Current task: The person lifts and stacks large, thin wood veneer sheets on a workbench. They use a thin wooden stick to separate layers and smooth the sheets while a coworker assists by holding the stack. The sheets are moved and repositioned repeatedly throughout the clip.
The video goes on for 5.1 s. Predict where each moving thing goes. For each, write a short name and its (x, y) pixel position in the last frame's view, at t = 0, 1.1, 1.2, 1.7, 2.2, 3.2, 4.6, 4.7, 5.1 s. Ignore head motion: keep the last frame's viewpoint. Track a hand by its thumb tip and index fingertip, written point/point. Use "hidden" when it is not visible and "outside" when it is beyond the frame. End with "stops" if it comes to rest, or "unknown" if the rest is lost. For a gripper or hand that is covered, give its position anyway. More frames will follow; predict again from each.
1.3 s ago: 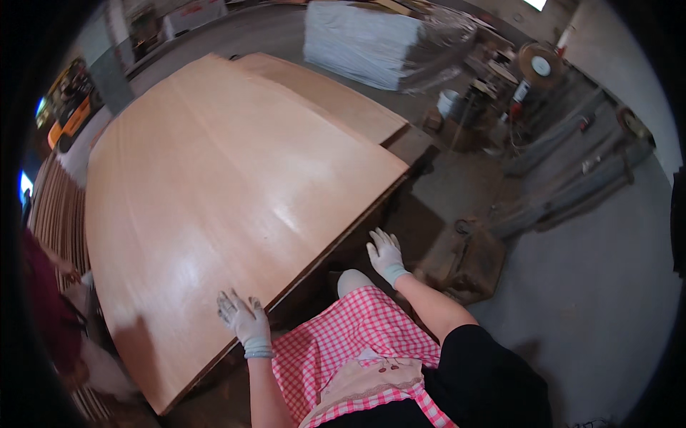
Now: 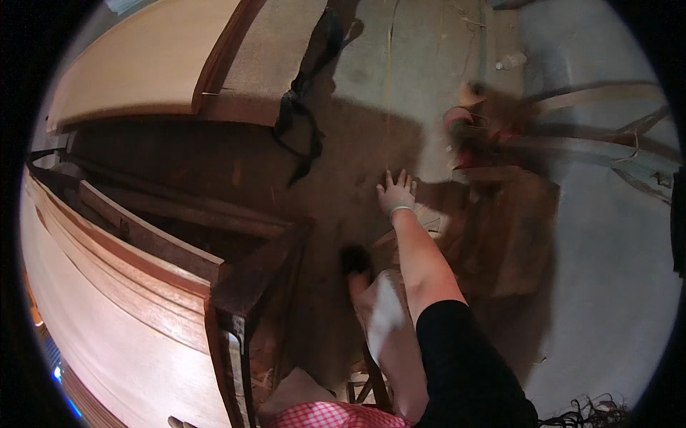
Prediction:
long thin tan strip of veneer tape: (389, 96) (401, 93) (407, 99) (396, 186) (396, 335) (380, 314) (253, 331) (252, 327) (271, 304)
left hand: outside/(179, 417) outside outside outside outside outside outside outside outside
right hand: (380, 186)/(391, 170) outside outside outside outside outside outside outside (321, 418)/(307, 387)

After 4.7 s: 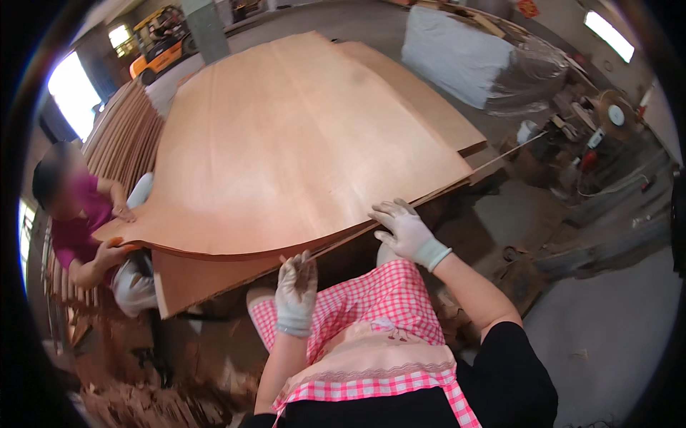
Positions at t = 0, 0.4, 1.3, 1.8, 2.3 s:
long thin tan strip of veneer tape: (427, 199) (415, 220) (448, 214) (432, 214) (427, 214)
left hand: (289, 267)/(290, 264) (292, 283)/(294, 277) (270, 300)/(279, 300) (223, 313)/(229, 312) (220, 317)/(226, 314)
right hand: (379, 234)/(372, 216) (465, 189)/(464, 188) (474, 188)/(471, 185) (444, 200)/(440, 198) (436, 209)/(433, 206)

